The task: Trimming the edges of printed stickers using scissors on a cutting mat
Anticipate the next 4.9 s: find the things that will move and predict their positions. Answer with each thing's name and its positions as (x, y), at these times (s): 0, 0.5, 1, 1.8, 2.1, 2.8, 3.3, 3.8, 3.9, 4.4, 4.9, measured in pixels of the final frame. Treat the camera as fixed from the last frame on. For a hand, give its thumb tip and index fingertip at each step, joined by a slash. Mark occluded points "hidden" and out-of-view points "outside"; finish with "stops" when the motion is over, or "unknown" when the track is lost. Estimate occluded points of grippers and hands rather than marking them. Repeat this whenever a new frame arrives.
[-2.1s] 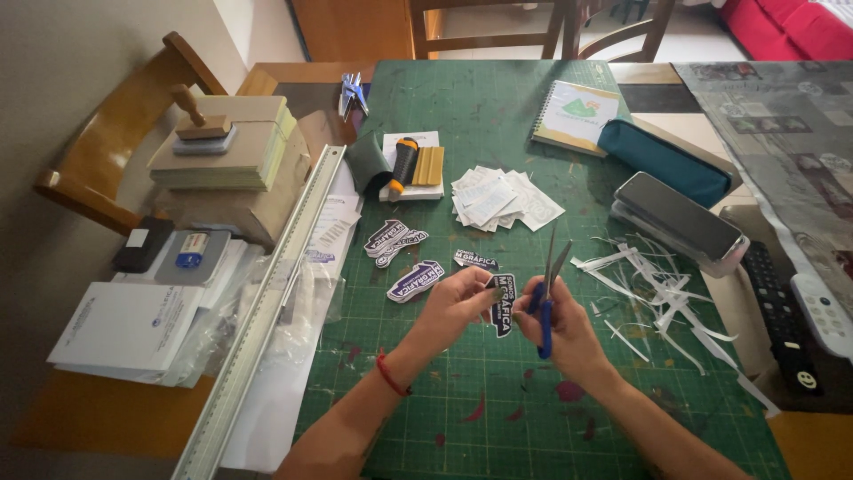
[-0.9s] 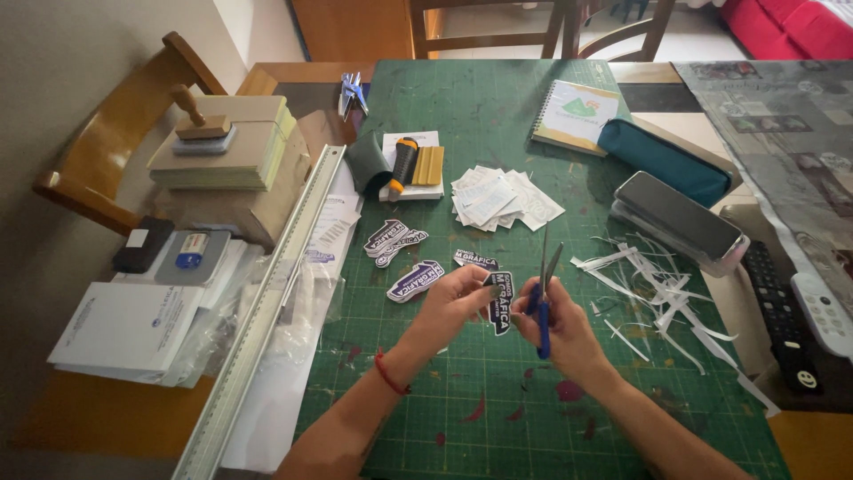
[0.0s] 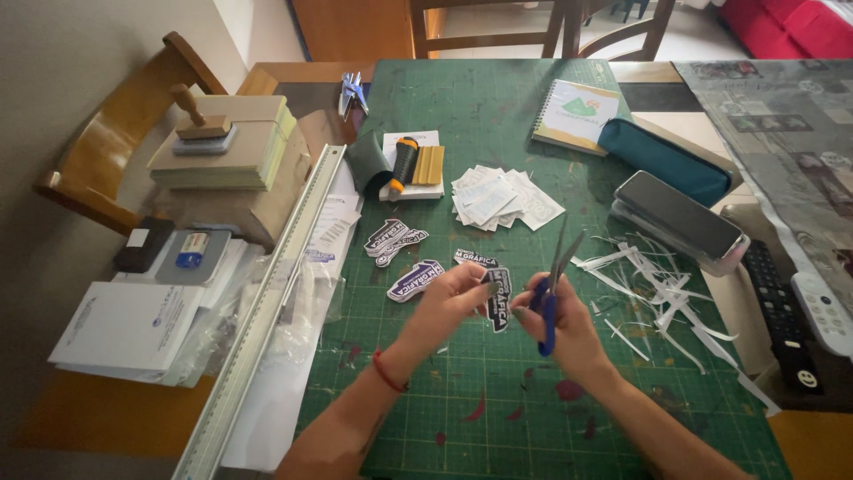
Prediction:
blue-handled scissors: (549, 291) (544, 295) (552, 290) (552, 294) (549, 294) (540, 306) (550, 295) (534, 306) (535, 307) (543, 302) (549, 297)
black printed logo sticker: (497, 297) (505, 308) (506, 293) (495, 305) (493, 306) (503, 312) (505, 309) (517, 334) (517, 333) (503, 307) (497, 295)
left hand: (496, 289)/(498, 285) (504, 301)/(506, 295) (501, 301)/(503, 310) (493, 312)/(491, 307) (487, 314)/(485, 304) (503, 318)/(503, 317) (482, 299)/(484, 300) (502, 319)/(500, 316) (504, 318)/(500, 315) (482, 290)/(484, 290) (474, 277)/(476, 277)

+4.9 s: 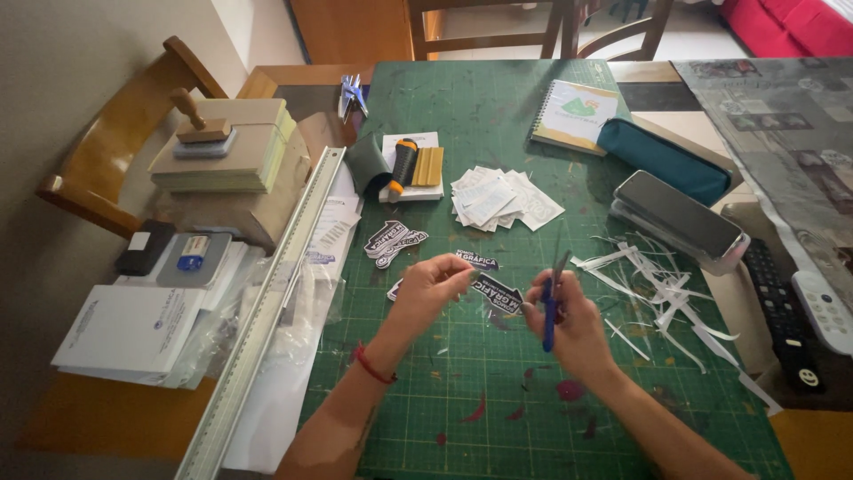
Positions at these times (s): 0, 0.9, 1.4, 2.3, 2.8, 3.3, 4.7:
black printed logo sticker: (497, 295) (501, 295) (520, 330) (504, 308) (505, 311) (509, 314) (513, 319)
left hand: (474, 277)/(476, 277) (478, 279)/(480, 281) (502, 311)/(503, 310) (484, 288)/(489, 288) (489, 292)/(492, 296) (499, 299)/(501, 301) (504, 304)/(503, 306)

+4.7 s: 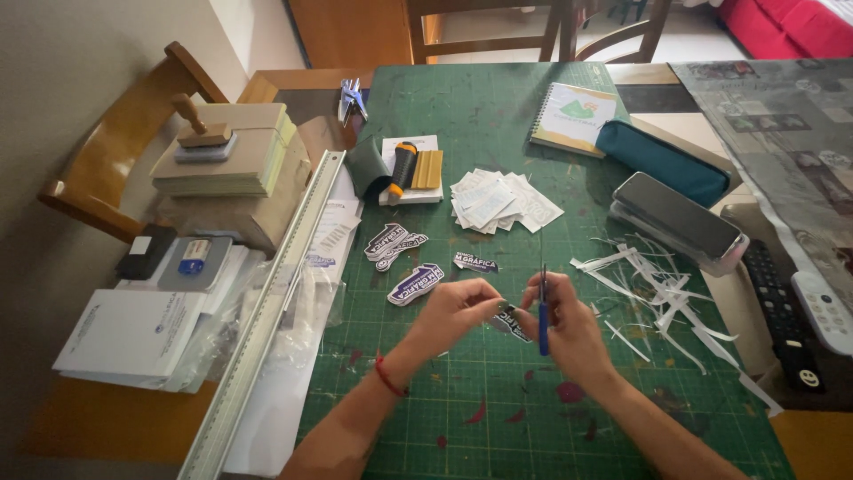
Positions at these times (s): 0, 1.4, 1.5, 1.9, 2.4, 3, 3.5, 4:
black printed logo sticker: (512, 321) (492, 290) (484, 279) (502, 316) (515, 332) (491, 290) (502, 298) (500, 316)
left hand: (503, 306)/(502, 308) (468, 275)/(471, 277) (459, 263)/(462, 264) (492, 297)/(491, 298) (510, 310)/(509, 312) (468, 272)/(469, 274) (481, 280)/(483, 283) (507, 317)/(510, 311)

